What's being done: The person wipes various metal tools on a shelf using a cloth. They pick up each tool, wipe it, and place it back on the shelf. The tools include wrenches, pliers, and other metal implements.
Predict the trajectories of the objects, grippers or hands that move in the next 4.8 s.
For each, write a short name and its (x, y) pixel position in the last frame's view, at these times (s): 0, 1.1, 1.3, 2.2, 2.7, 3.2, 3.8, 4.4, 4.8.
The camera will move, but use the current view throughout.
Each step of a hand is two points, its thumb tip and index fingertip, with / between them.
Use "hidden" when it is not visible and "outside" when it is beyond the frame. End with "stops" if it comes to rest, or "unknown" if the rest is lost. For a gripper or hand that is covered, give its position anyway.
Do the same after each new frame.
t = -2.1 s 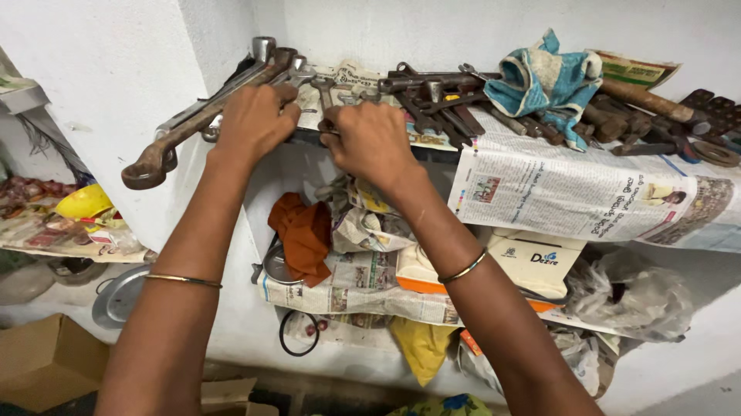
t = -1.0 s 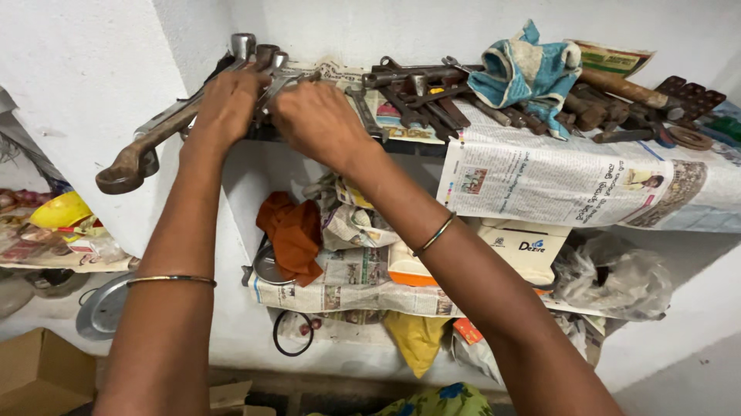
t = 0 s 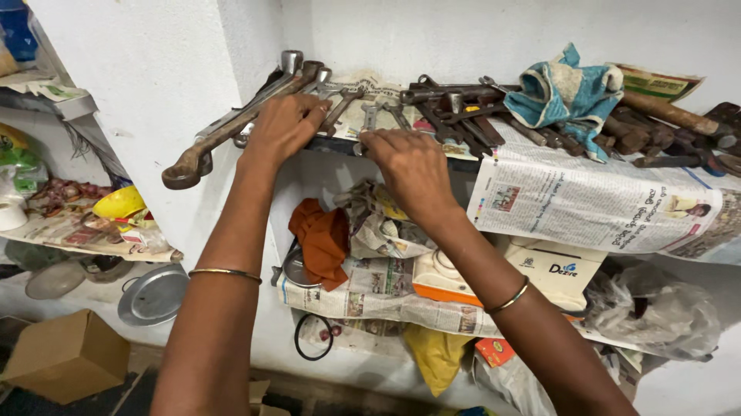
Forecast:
small silver wrench: (367, 125) (356, 114) stops
small grey wrench: (401, 119) (401, 119) (405, 119) (383, 111) stops
left hand: (318, 111)/(322, 106) (318, 112)/(322, 104) (321, 115)/(322, 105) (316, 118)/(326, 107) (319, 118)/(326, 108) (372, 163)/(377, 123) (372, 171)/(360, 130) (367, 182)/(348, 141) (363, 182)/(339, 137)
right hand: (378, 149)/(366, 134) (397, 162)/(406, 119) (414, 158)/(413, 137) (370, 172)/(380, 120) (388, 159)/(389, 123) (402, 154)/(397, 138) (392, 152)/(383, 129) stops

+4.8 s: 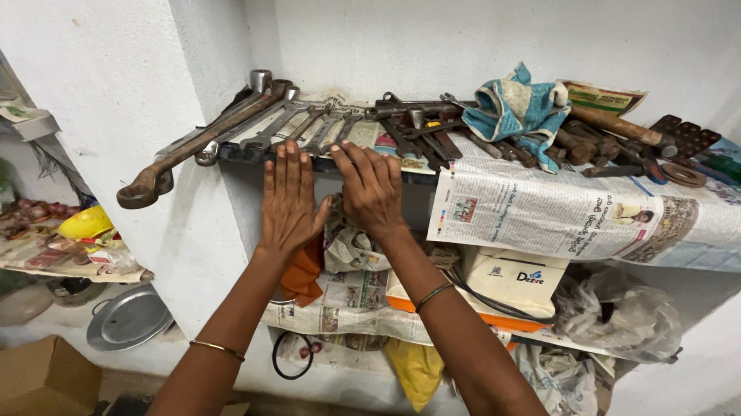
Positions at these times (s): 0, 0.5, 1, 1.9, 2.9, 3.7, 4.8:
blue and white cloth: (518, 111) (518, 111) (518, 111) (518, 111) (510, 101) (537, 94) (487, 84)
left hand: (328, 197)/(301, 154) (332, 196)/(303, 153) (334, 194)/(305, 151) (365, 179)/(352, 134) (499, 116)/(481, 60) (456, 101)/(442, 80) (395, 112)/(396, 105)
right hand: (350, 172)/(340, 145) (352, 171)/(340, 146) (351, 174)/(343, 141) (365, 197)/(373, 144) (557, 113)/(549, 80) (552, 105)/(577, 82) (490, 99)/(474, 78)

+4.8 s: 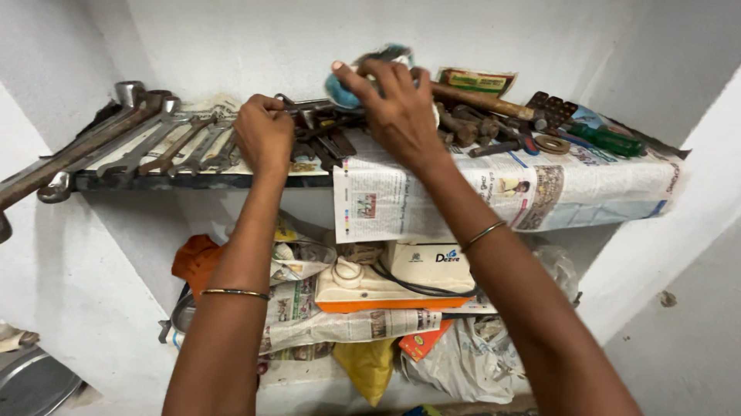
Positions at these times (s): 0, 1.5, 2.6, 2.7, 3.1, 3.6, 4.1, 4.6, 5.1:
blue and white cloth: (370, 76) (395, 104) (412, 101) (411, 100) (409, 100) (412, 100) (410, 100) (411, 88) (352, 90)
dark open-ended wrench: hidden hidden (282, 142) (273, 142) (253, 136) (237, 141) (223, 146) (260, 125) (296, 104)
left hand: (279, 115)/(280, 108) (294, 131)/(287, 126) (280, 119)/(272, 107) (279, 126)/(262, 110) (283, 114)/(258, 109) (265, 123)/(264, 111) (211, 122)/(215, 122) (235, 47)/(237, 45) (282, 83)/(301, 103)
right hand: (367, 92)/(344, 72) (350, 123)/(341, 100) (387, 94)/(377, 87) (385, 91)/(376, 86) (385, 96)/(375, 88) (385, 105)/(375, 87) (388, 102)/(377, 86) (391, 79)/(384, 53) (326, 113)/(314, 83)

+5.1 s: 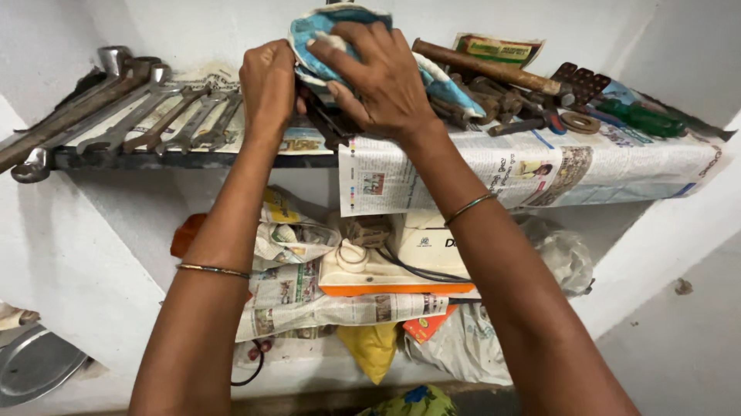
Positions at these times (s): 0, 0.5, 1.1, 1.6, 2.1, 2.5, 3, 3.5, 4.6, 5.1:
blue and white cloth: (365, 55) (409, 61) (392, 62) (430, 81) (415, 75) (405, 73) (405, 61) (402, 67) (405, 72) (403, 76)
dark open-ended wrench: (300, 72) (337, 58) (329, 65) (356, 55) (338, 69) (340, 70) (317, 60) (292, 49) (247, 101) (247, 105)
left hand: (284, 46)/(306, 70) (319, 66)/(331, 52) (331, 63)/(320, 67) (338, 59)/(328, 63) (320, 57)/(317, 89) (329, 59)/(321, 88) (341, 69)/(333, 69) (280, 74)/(272, 54) (251, 123)/(237, 114) (255, 126)/(237, 110)
right hand: (334, 83)/(321, 46) (365, 44)/(353, 19) (350, 63)/(348, 45) (390, 47)/(392, 29) (362, 59)/(358, 46) (360, 52)/(354, 48) (365, 49)/(356, 44) (368, 49)/(369, 27) (370, 54)/(371, 33) (369, 56)/(371, 34)

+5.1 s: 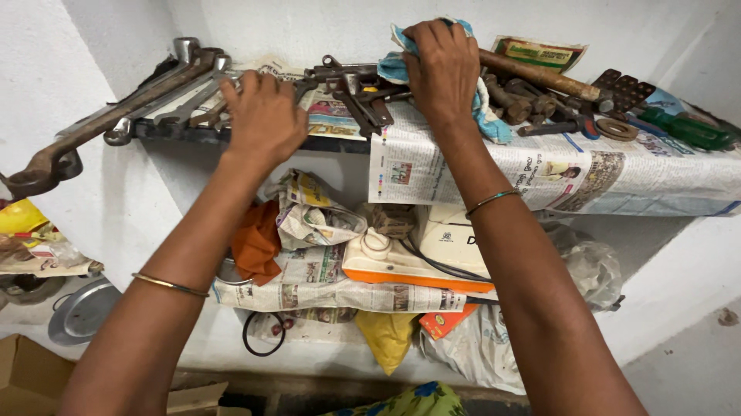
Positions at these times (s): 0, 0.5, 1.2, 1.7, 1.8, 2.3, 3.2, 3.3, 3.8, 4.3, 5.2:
blue and white cloth: (440, 72) (441, 70) (474, 75) (484, 87) (491, 83) (526, 60) (519, 70) (519, 69) (473, 70) (471, 78) (460, 69)
dark open-ended wrench: (296, 91) (297, 90) (281, 100) stops
left hand: (300, 111)/(286, 96) (291, 111)/(283, 94) (360, 57)/(369, 49) (354, 60)/(361, 59) (354, 61)/(360, 60) (356, 67)/(362, 60) (382, 81)/(381, 68) (378, 71)/(378, 61) (390, 65)/(386, 62) (397, 64)/(388, 54) (390, 65)/(390, 57)
right hand: (409, 52)/(413, 32) (411, 51)/(414, 31) (450, 56)/(439, 39) (423, 75)/(433, 53) (431, 74)/(434, 52) (462, 78)/(453, 75) (455, 65)/(441, 61) (462, 48)/(452, 36) (416, 60)/(400, 37) (425, 67)/(415, 55) (419, 58)/(415, 50)

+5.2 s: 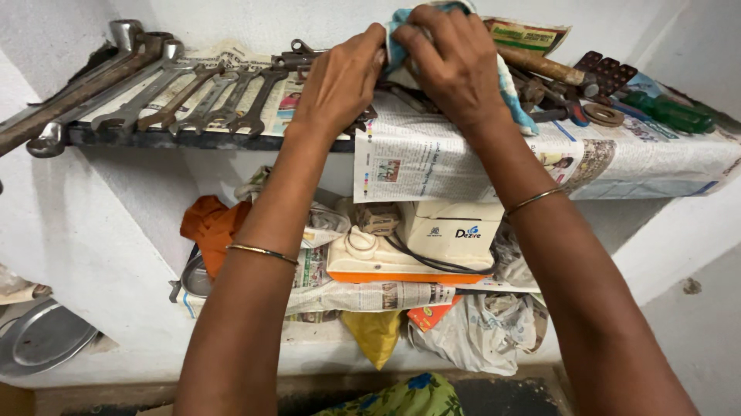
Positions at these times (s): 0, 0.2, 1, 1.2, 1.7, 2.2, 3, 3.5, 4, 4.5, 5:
blue and white cloth: (457, 55) (468, 66) (441, 52) (441, 52) (442, 53) (440, 55) (442, 55) (468, 41) (468, 64) (474, 67) (480, 67)
small dark rusty wrench: hidden hidden (274, 77) (270, 98) (288, 94) (281, 112) (290, 99) hidden hidden hidden (269, 117)
left hand: (378, 52)/(377, 43) (374, 49)/(383, 39) (227, 94)/(246, 82) (237, 122)/(257, 119) (265, 120)/(272, 128) (282, 65)/(282, 81) (287, 112)/(297, 96) (307, 83)/(305, 74) (297, 68)/(279, 58) (308, 45)/(302, 51) (338, 24)/(336, 23)
right hand: (410, 44)/(407, 34) (420, 35)/(412, 18) (443, 34)/outside (440, 31)/outside (439, 33)/(438, 3) (440, 34)/(439, 5) (441, 31)/(442, 6) (473, 2)/(472, 3) (437, 51)/(436, 36) (415, 47)/(424, 41) (417, 48)/(429, 41)

